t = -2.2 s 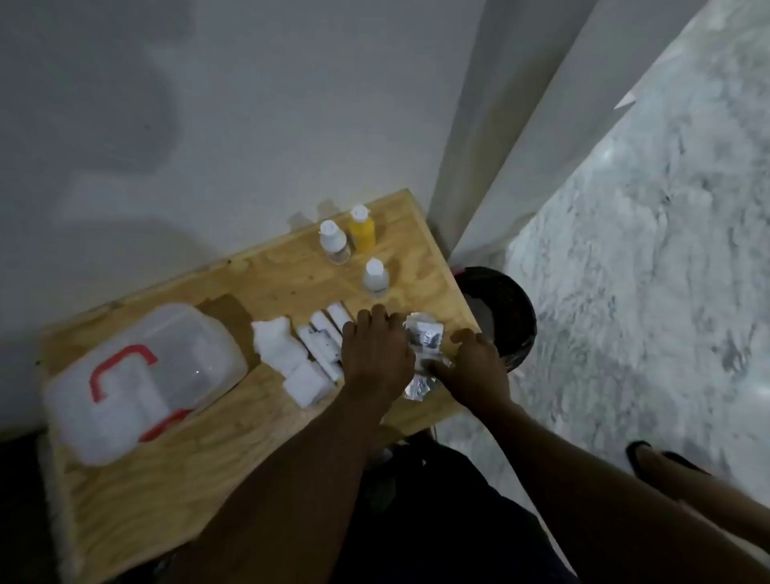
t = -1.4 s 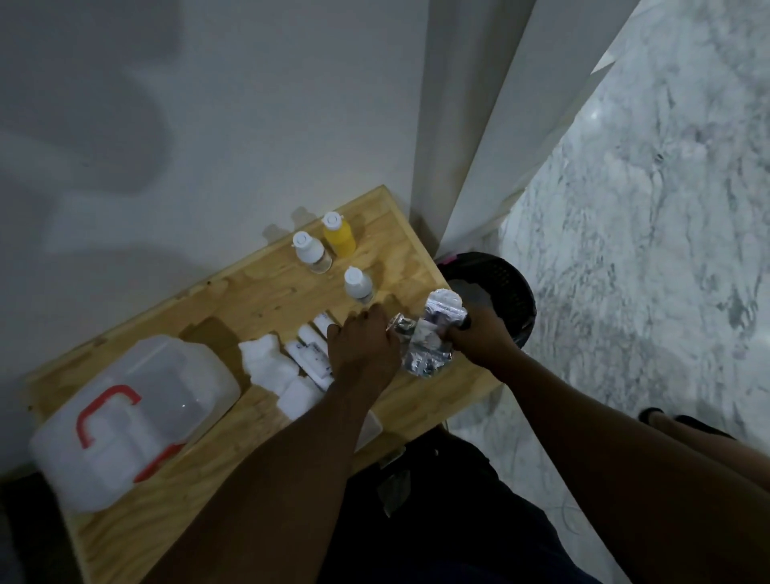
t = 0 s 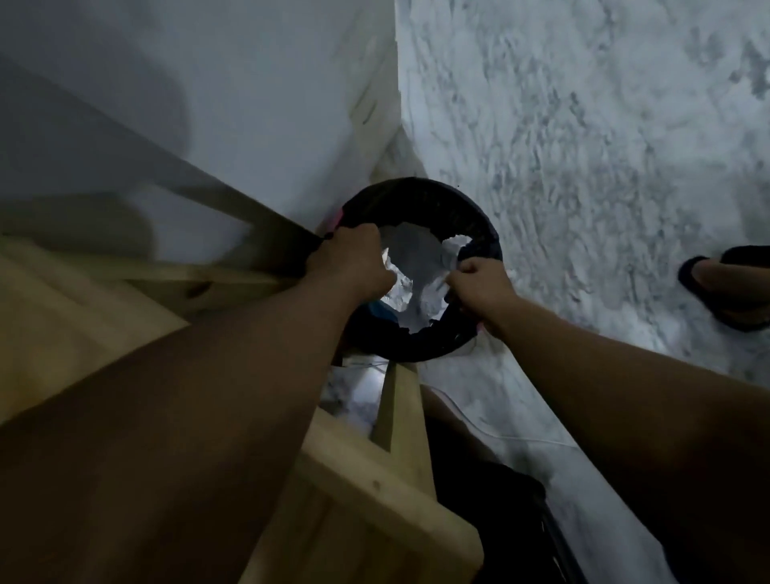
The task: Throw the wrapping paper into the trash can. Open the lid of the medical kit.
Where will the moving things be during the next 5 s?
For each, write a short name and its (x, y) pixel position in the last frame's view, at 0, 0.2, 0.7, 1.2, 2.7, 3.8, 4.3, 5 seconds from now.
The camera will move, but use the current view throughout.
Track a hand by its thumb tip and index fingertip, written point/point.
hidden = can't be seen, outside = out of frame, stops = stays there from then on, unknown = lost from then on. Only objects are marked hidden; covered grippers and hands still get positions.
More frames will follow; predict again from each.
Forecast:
silver foil wrapper: (450, 267) (429, 293) hidden hidden hidden hidden hidden hidden
left hand: (393, 273)/(377, 255) (405, 287)/(386, 262) (370, 302)/(351, 261) unknown
right hand: (452, 282)/(463, 285) (431, 286)/(445, 299) (387, 271)/(392, 290) outside outside outside unknown

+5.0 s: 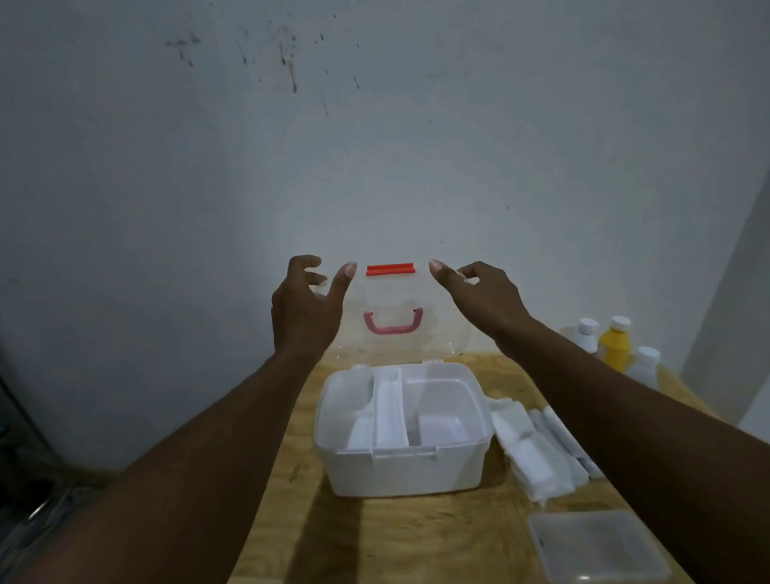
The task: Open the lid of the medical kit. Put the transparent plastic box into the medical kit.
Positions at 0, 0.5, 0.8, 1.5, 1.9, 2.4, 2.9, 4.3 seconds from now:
medical kit with clear lid and red handle: (402, 397) (409, 419) (410, 430) (409, 437) (411, 440) (412, 438) (411, 435) (408, 432)
flat transparent plastic box: (596, 545) (596, 545) (596, 545) (596, 545) (609, 572) (602, 562) (464, 388) hidden
left hand: (350, 262)/(320, 262) (353, 300)/(337, 303) (362, 323)/(344, 330) (358, 399)/(340, 398) (335, 401)/(332, 405) (344, 411)/(369, 418) (358, 393)/(374, 395) (340, 383)/(357, 394)
right hand: (437, 260)/(452, 276) (431, 320)/(450, 309) (432, 343)/(445, 351) (511, 401)/(508, 408) (547, 563)/(540, 502) (540, 518)/(544, 485) (441, 340)/(468, 329) (398, 348)/(393, 401)

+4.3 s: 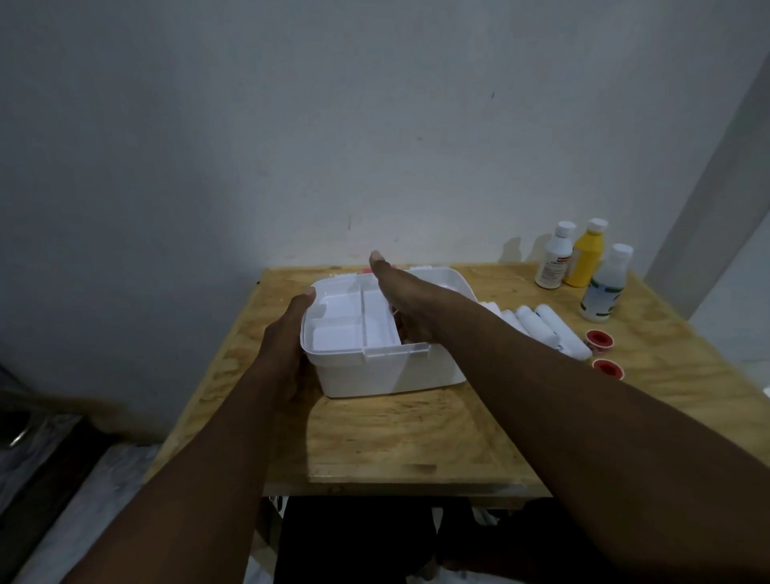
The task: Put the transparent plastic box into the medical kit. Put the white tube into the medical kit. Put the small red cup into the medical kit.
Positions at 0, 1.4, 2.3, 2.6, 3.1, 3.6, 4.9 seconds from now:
short white tube: (537, 326) hidden (535, 318) (434, 252) (370, 322) stops
small red cup: (598, 342) (598, 342) (598, 342) (598, 342) (598, 342) (598, 342) (613, 301)
small red cup: (608, 370) (608, 370) (608, 370) (608, 370) (608, 370) (608, 370) (657, 325)
left hand: (314, 290)/(332, 303) (310, 272)/(308, 295) (312, 275)/(311, 278) (299, 282)/(306, 274) (299, 284)/(306, 275) (365, 239)/(353, 236) (623, 299)/(606, 298)
right hand: (373, 250)/(369, 307) (459, 276)/(466, 272) (524, 310)/(527, 295) (434, 240)/(434, 238) (363, 313)/(369, 313) (508, 245)/(506, 242) (654, 322)/(662, 324)

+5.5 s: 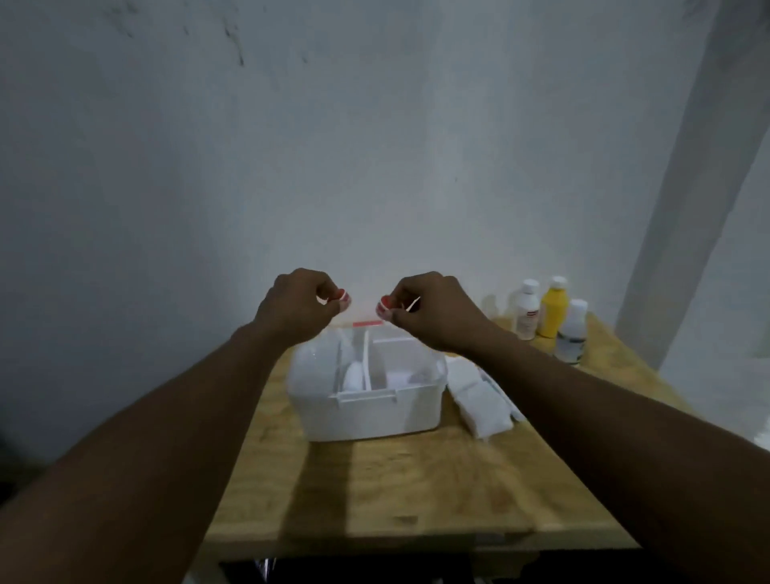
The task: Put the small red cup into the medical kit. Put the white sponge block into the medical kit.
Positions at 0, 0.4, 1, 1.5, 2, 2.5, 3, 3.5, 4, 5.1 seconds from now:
small red cup: (342, 299) (331, 323) (347, 335) (359, 341) (363, 343) (339, 344) stops
small red cup: (386, 306) (346, 349) (348, 357) (356, 355) (361, 354) (336, 355) stops
white sponge block: (460, 371) (460, 371) (460, 371) (460, 371) (460, 371) (460, 371) (460, 371) (466, 380) (470, 360) (305, 315)
white sponge block: (479, 402) (479, 402) (479, 402) (479, 402) (479, 402) (479, 402) (479, 402) (487, 401) (510, 372) (317, 331)
left hand: (352, 298)/(339, 301) (339, 324)/(330, 324) (354, 338)/(353, 331) (356, 334)/(364, 331) (359, 335)/(371, 332) (329, 343)/(343, 336) (431, 326)/(434, 320) (468, 377)/(469, 358) (465, 360)/(468, 343) (298, 322)/(296, 313)
right hand: (379, 309)/(390, 312) (345, 351)/(347, 346) (357, 357)/(349, 353) (367, 357)/(358, 353) (374, 355)/(365, 356) (347, 350)/(345, 350) (476, 364)/(490, 368) (493, 404)/(508, 403) (511, 372)/(507, 372) (323, 334)/(326, 319)

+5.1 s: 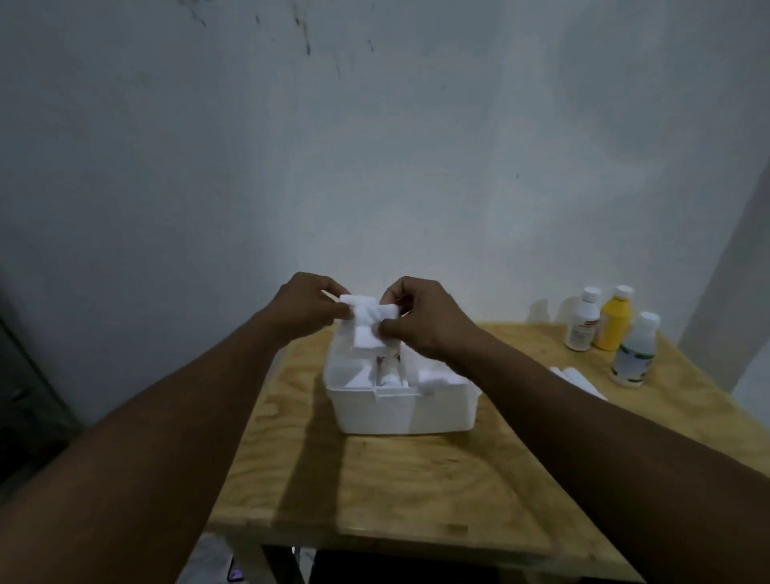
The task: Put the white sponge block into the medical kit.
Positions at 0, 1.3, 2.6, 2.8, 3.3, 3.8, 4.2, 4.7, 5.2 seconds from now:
white sponge block: (357, 308) (356, 337) (349, 338) (349, 338) (349, 338) (349, 338) hidden hidden hidden
white sponge block: (374, 326) (357, 370) (353, 371) (353, 371) (353, 371) (353, 371) hidden hidden hidden
white sponge block: (504, 382) (504, 382) (513, 390) (515, 386) (482, 291) (355, 293) (354, 326) (356, 321) (355, 334)
white sponge block: hidden hidden (533, 433) (538, 424) (525, 336) (382, 331) (351, 365) (352, 370) (339, 375)
left hand: (351, 315)/(349, 305) (358, 326)/(353, 319) (499, 368)/(503, 363) (509, 367)/(509, 358) (473, 284)/(477, 281) (352, 287)/(343, 287) (356, 329)/(347, 325) (364, 324)/(364, 314) (355, 340)/(364, 328)
right hand: (379, 330)/(383, 314) (363, 340)/(367, 340) (541, 424)/(544, 409) (541, 415)/(542, 406) (545, 338)/(539, 335) (398, 323)/(400, 320) (360, 351)/(359, 348) (343, 365)/(338, 353) (351, 365)/(333, 366)

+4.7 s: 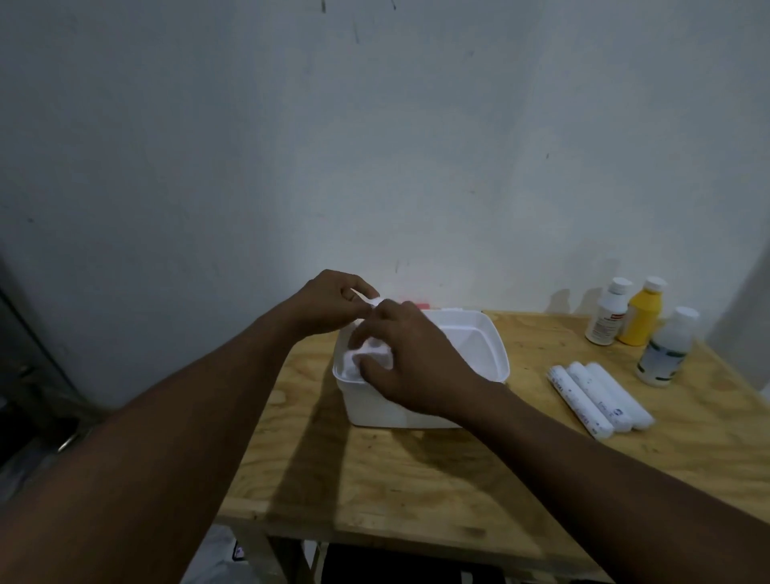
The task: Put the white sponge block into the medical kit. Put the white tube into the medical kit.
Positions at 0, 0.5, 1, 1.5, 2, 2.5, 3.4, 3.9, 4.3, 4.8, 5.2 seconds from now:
long white tube: (580, 402) (580, 402) (580, 402) (580, 402) (580, 402) (580, 402) (590, 411) (575, 388) (555, 362) (507, 280) (450, 333)
long white tube: (599, 396) (599, 396) (599, 396) (599, 396) (599, 396) (599, 396) (599, 396) (596, 404) (583, 397) (573, 310) (483, 346)
left hand: (378, 311)/(378, 301) (368, 328)/(376, 316) (371, 325)/(360, 313) (374, 322)/(356, 319) (383, 296)/(365, 282) (509, 309)/(494, 290) (587, 386)/(565, 364) (571, 358)/(562, 348) (562, 337)/(548, 312) (507, 265)/(495, 247) (450, 328)/(439, 305)
right hand: (357, 355)/(351, 342) (365, 356)/(345, 355) (379, 358)/(358, 360) (368, 364)/(355, 364) (420, 297)/(394, 302) (593, 304)/(569, 304) (610, 401)/(623, 404) (613, 407)/(631, 411) (595, 400)/(606, 397) (591, 283)/(603, 269) (482, 329)/(492, 319)

